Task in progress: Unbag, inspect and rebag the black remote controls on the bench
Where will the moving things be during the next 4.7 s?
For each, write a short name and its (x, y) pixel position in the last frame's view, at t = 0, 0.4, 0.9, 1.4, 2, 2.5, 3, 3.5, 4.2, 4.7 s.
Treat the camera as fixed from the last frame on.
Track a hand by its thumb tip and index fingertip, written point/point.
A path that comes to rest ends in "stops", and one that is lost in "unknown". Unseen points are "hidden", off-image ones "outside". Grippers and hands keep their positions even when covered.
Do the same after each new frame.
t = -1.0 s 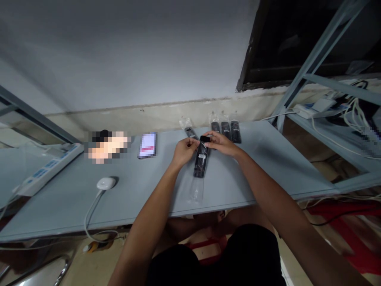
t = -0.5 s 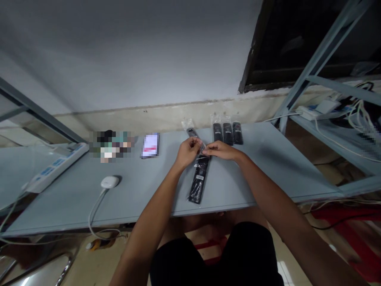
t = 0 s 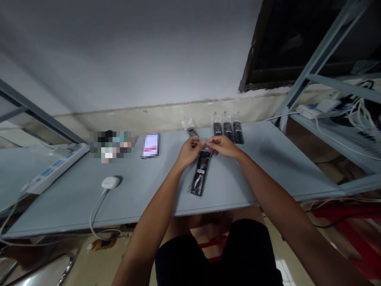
black remote control: (201, 173) (201, 175) (201, 173) (202, 170) (202, 165) (207, 163) (212, 151) (207, 141) (207, 138) (208, 135)
clear plastic bag: (201, 169) (201, 171) (201, 169) (203, 166) (202, 162) (207, 160) (212, 149) (207, 139) (207, 136) (208, 132)
black remote control: (193, 135) (193, 135) (193, 135) (193, 135) (193, 135) (193, 135) (193, 137) (190, 140) (180, 132) (192, 135)
clear plastic bag: (191, 131) (191, 131) (191, 131) (191, 131) (191, 131) (191, 131) (192, 133) (192, 137) (183, 133) (197, 135)
left hand: (206, 143)/(202, 141) (205, 144)/(202, 148) (204, 142)/(200, 144) (205, 146)/(202, 144) (200, 145)/(201, 143) (196, 147)/(202, 145) (202, 150)/(199, 135) (189, 149)/(182, 138) (172, 130)/(167, 128) (175, 131)/(171, 128)
right hand: (204, 146)/(208, 148) (204, 146)/(210, 143) (203, 146)/(203, 149) (205, 143)/(204, 142) (205, 146)/(203, 144) (203, 150)/(207, 147) (209, 142)/(209, 137) (206, 132)/(206, 129) (207, 151)/(206, 143) (223, 146)/(218, 145)

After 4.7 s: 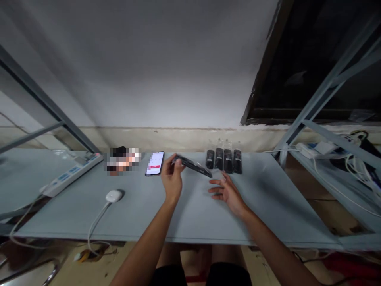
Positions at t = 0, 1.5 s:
black remote control: (193, 166) (215, 206)
clear plastic bag: (197, 168) (185, 194)
left hand: (179, 160)/(177, 155) (206, 205)/(214, 195)
right hand: (221, 177)/(217, 173) (220, 208)/(217, 197)

